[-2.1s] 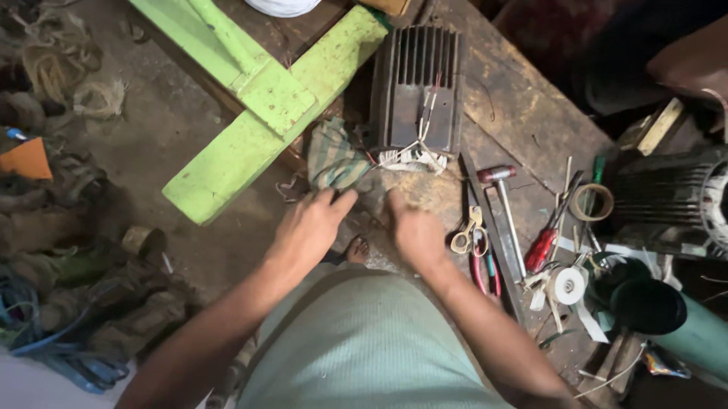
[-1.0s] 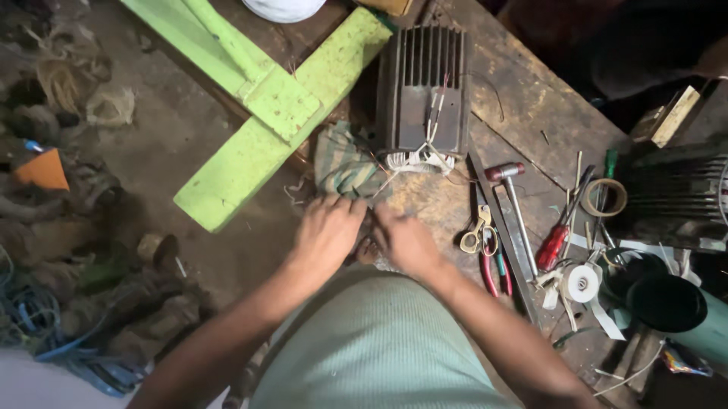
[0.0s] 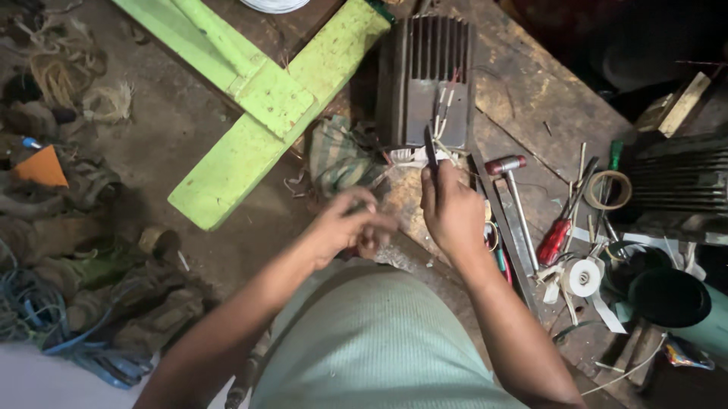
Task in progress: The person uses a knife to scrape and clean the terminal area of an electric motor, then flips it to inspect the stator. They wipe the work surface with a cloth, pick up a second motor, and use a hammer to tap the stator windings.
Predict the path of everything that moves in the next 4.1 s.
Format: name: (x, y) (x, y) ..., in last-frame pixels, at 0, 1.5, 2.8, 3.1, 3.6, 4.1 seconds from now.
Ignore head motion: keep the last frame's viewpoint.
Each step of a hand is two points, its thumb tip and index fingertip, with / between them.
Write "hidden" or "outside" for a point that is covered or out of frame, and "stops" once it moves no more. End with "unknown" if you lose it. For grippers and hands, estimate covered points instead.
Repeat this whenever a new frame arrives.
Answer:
flat dark knife blade: (431, 157) (389, 207) (386, 211) (379, 206) (413, 187) (386, 204)
white-sleeved copper motor lead: (383, 175) (395, 180) (396, 179) (397, 183) (393, 155) (388, 177)
left hand: (372, 211)/(380, 204) (370, 209)/(377, 193) (363, 209)/(365, 206) (371, 217)/(365, 216) (367, 201)/(371, 187) (357, 215)/(361, 204)
right hand: (412, 192)/(419, 183) (398, 216)/(403, 193) (398, 214)/(403, 202) (397, 220)/(400, 206) (410, 201)/(418, 197) (393, 216)/(400, 197)

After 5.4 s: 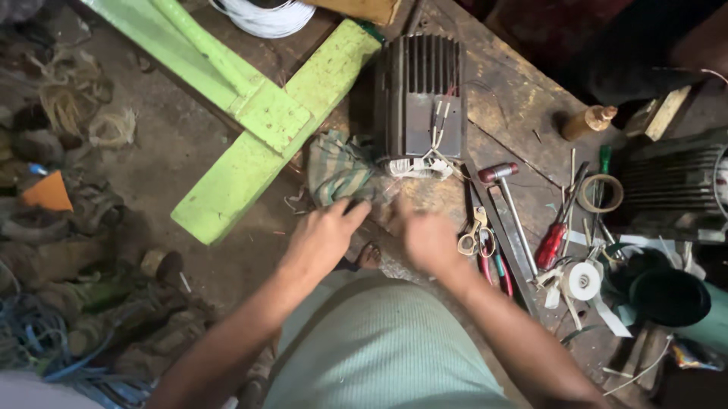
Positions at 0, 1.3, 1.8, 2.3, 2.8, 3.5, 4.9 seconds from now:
flat dark knife blade: (395, 200) (370, 225) (369, 222) (439, 174) (394, 183) (363, 215) (387, 222)
white-sleeved copper motor lead: (388, 191) (375, 196) (369, 189) (397, 159) (374, 197) (374, 196) (389, 189)
left hand: (347, 217)/(364, 200) (350, 221)/(352, 212) (334, 226)/(350, 211) (385, 183)/(378, 180) (352, 219)/(356, 218) (353, 228)/(355, 225) (346, 245)/(347, 224)
right hand: (398, 215)/(410, 205) (381, 231)/(387, 217) (374, 224)/(379, 202) (427, 201)/(432, 198) (373, 231)/(392, 214) (377, 230)/(377, 210) (396, 240)/(401, 234)

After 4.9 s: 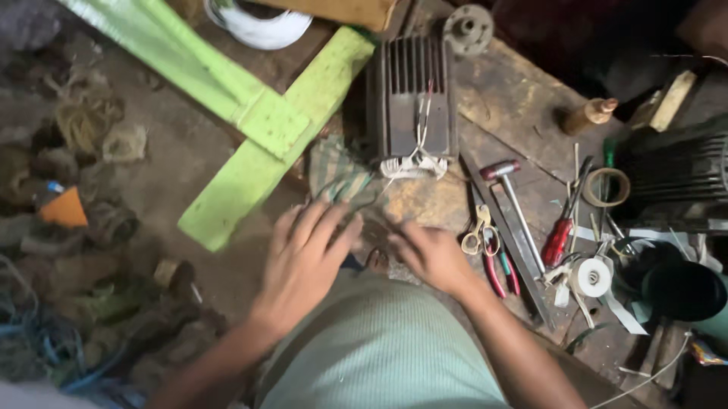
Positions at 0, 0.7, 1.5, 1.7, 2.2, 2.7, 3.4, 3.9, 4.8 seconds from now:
flat dark knife blade: (389, 224) (450, 249) (411, 207) (426, 196) (417, 190) (420, 202) (431, 239) (392, 239) (374, 212)
white-sleeved copper motor lead: (386, 187) (416, 176) (449, 164) stops
white-sleeved copper motor lead: (420, 116) (420, 116) (399, 155) (393, 166) (393, 189) (405, 189) (413, 202) (417, 182) (393, 186)
left hand: (348, 247)/(348, 226) (487, 204)/(503, 170) (389, 146)/(403, 138) (386, 173)/(392, 163) (377, 200)/(387, 195) (376, 218)/(377, 220) (362, 123)/(365, 120) (403, 194)/(390, 191) (356, 220)/(367, 212)
right hand: (399, 242)/(404, 236) (433, 259)/(431, 270) (398, 217)/(400, 209) (401, 194)/(396, 193) (390, 192)/(388, 198) (392, 208)/(390, 208) (401, 236)/(394, 236) (382, 243)/(383, 241) (392, 222)/(397, 208)

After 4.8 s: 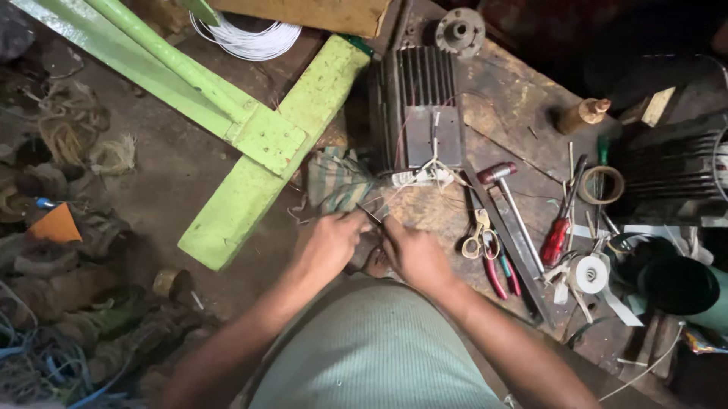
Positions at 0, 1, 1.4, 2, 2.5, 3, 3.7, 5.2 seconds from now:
flat dark knife blade: (374, 219) (404, 213) (410, 200) (408, 200) (388, 224) (377, 233) (408, 195) (379, 225)
left hand: (357, 230)/(367, 222) (356, 234)/(371, 213) (363, 239)/(365, 229) (378, 232)/(384, 227) (360, 237)/(375, 218) (355, 237)/(358, 225) (353, 232)/(363, 224) (359, 234)/(364, 227)
right hand: (393, 229)/(396, 215) (413, 227)/(416, 218) (403, 217)/(409, 208) (405, 217)/(408, 209) (396, 230)/(395, 212) (389, 238)/(390, 225) (404, 220)/(403, 208) (395, 233)/(397, 217)

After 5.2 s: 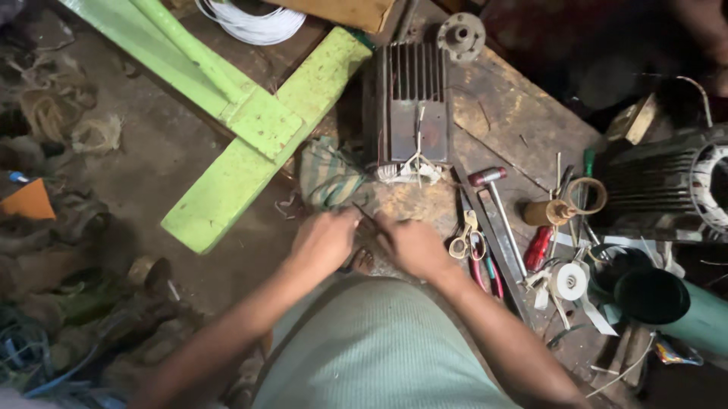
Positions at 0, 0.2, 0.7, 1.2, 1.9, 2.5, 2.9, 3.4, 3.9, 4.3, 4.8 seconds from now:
flat dark knife blade: (369, 219) (407, 174) (397, 195) (367, 204) (407, 174) (363, 220) (429, 220) (412, 227) (367, 223) (348, 222) (374, 200)
white-sleeved copper motor lead: (380, 191) (365, 175) (372, 195) (379, 192) (370, 164) (368, 191) (396, 158) (406, 163) (368, 189) (370, 179) (382, 178)
left hand: (348, 227)/(353, 221) (354, 217)/(364, 206) (340, 227)/(347, 223) (342, 223)/(363, 210) (347, 220)/(358, 215) (334, 226)/(338, 221) (385, 181)/(387, 173) (381, 173)/(383, 164) (331, 220)/(331, 215) (325, 219)/(323, 214) (327, 218)/(335, 210)
right hand: (384, 229)/(387, 213) (403, 203)/(414, 197) (380, 219)/(387, 198) (390, 218)/(397, 205) (397, 205)/(406, 199) (367, 226)/(373, 210) (430, 234)/(437, 241) (417, 247)/(426, 253) (364, 234)/(374, 217) (359, 225)/(364, 217) (367, 222)/(377, 219)

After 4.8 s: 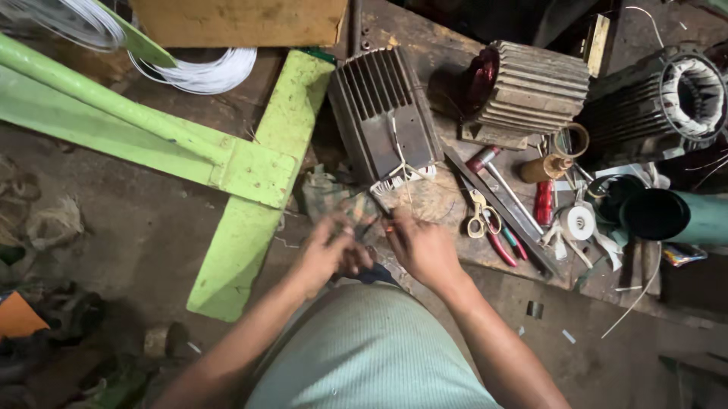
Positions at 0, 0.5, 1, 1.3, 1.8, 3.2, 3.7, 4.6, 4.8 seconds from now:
flat dark knife blade: (383, 210) (390, 189) (390, 217) (395, 180) (394, 230) (397, 207) (381, 209) (387, 186) (379, 224)
white-sleeved copper motor lead: (383, 186) (380, 208) (379, 197) (381, 212) (393, 195) (386, 200) (394, 196) (375, 203) (375, 200)
left hand: (344, 242)/(349, 231) (352, 246)/(366, 227) (358, 235)/(358, 229) (360, 247)/(371, 224) (390, 243)/(389, 234) (367, 240)/(371, 225) (369, 241)/(381, 223) (351, 248)/(364, 229) (356, 244)/(358, 234)
right hand: (384, 234)/(392, 226) (393, 233)/(399, 211) (393, 226)/(393, 214) (398, 216)/(403, 207) (401, 231)/(398, 216) (397, 218)/(399, 206) (408, 213)/(405, 199) (394, 217)/(399, 203) (386, 231)/(383, 215)

